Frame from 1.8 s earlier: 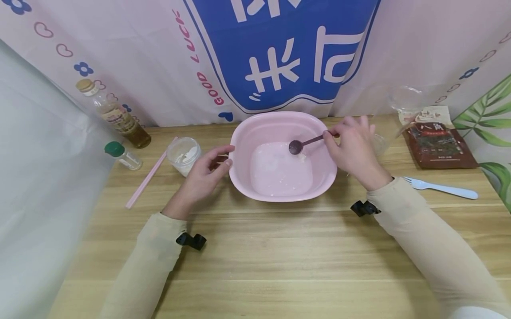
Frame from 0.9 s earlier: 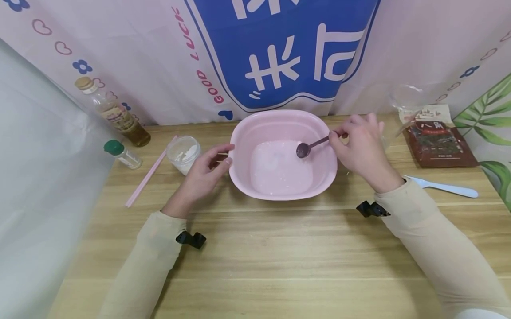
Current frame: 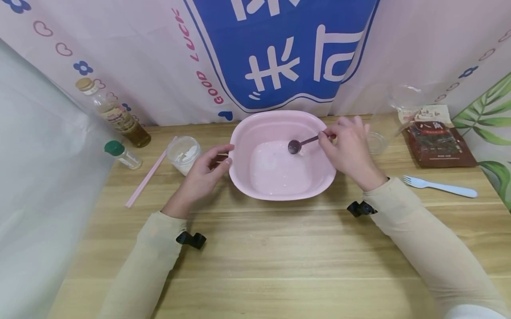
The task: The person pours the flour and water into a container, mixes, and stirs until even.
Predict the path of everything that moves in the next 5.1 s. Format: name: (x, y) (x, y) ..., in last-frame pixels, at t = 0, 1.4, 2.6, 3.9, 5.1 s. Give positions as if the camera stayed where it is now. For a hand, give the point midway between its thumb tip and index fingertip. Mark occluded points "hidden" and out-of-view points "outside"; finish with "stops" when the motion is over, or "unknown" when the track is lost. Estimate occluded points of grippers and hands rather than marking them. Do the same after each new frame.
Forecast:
dark brown long-handled spoon: (311, 140) (308, 144) (304, 147) (292, 158) (280, 162)
right hand: (315, 136) (310, 145) (310, 148) (301, 157) (287, 159)

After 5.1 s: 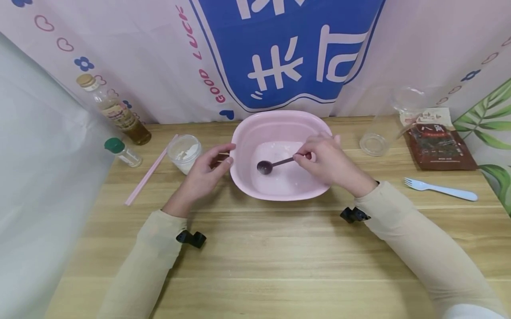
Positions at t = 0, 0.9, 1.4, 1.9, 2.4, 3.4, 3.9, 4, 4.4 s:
dark brown long-handled spoon: (282, 162) (307, 150) (307, 145) (287, 156) (289, 150) (277, 162) (286, 162) (283, 166) (283, 173)
right hand: (289, 159) (314, 145) (304, 147) (288, 158) (290, 152) (281, 160) (291, 161) (290, 164) (289, 171)

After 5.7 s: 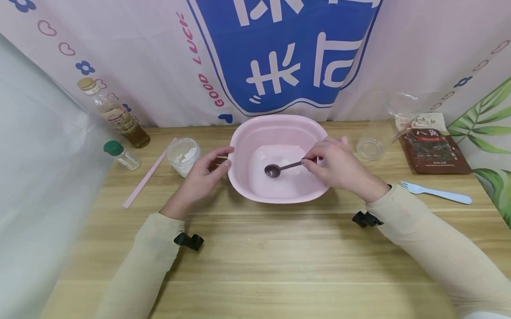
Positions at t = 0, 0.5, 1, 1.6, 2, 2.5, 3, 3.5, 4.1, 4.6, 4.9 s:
dark brown long-handled spoon: (290, 166) (285, 181) (272, 171) (281, 164) (278, 168) (314, 152) (316, 155) (302, 157) (303, 156) (288, 160) (301, 156)
right hand: (296, 165) (292, 177) (278, 169) (284, 161) (284, 165) (319, 149) (321, 151) (305, 153) (307, 155) (293, 158) (306, 154)

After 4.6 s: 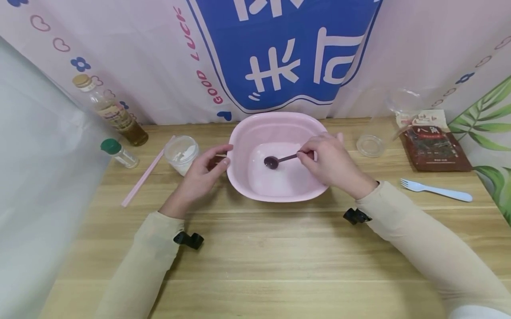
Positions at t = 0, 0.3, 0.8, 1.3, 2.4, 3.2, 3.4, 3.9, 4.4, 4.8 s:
dark brown long-handled spoon: (287, 158) (301, 154) (305, 151) (297, 149) (302, 151) (303, 151) (299, 153) (289, 157) (299, 151) (288, 155)
right hand: (292, 156) (306, 152) (309, 150) (300, 148) (306, 151) (307, 150) (303, 152) (295, 155) (304, 150) (295, 153)

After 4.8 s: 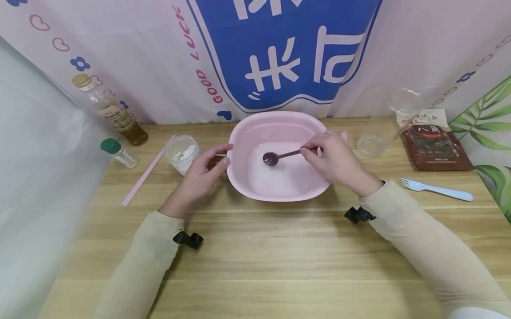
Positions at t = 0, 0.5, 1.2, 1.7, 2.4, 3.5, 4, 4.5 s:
dark brown long-handled spoon: (287, 154) (299, 152) (294, 154) (303, 146) (287, 154) (302, 149) (299, 148) (297, 147)
right hand: (295, 153) (303, 150) (300, 152) (309, 144) (294, 152) (307, 147) (305, 145) (305, 142)

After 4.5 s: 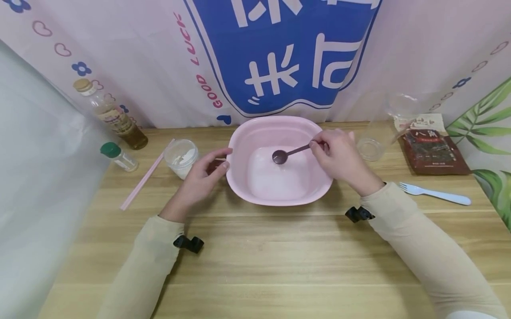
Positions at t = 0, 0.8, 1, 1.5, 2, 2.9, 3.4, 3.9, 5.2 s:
dark brown long-handled spoon: (296, 151) (299, 151) (294, 158) (297, 151) (295, 153) (294, 154) (291, 154) (286, 157) (301, 151)
right hand: (304, 146) (300, 145) (297, 150) (297, 148) (297, 148) (294, 150) (292, 150) (288, 153) (302, 147)

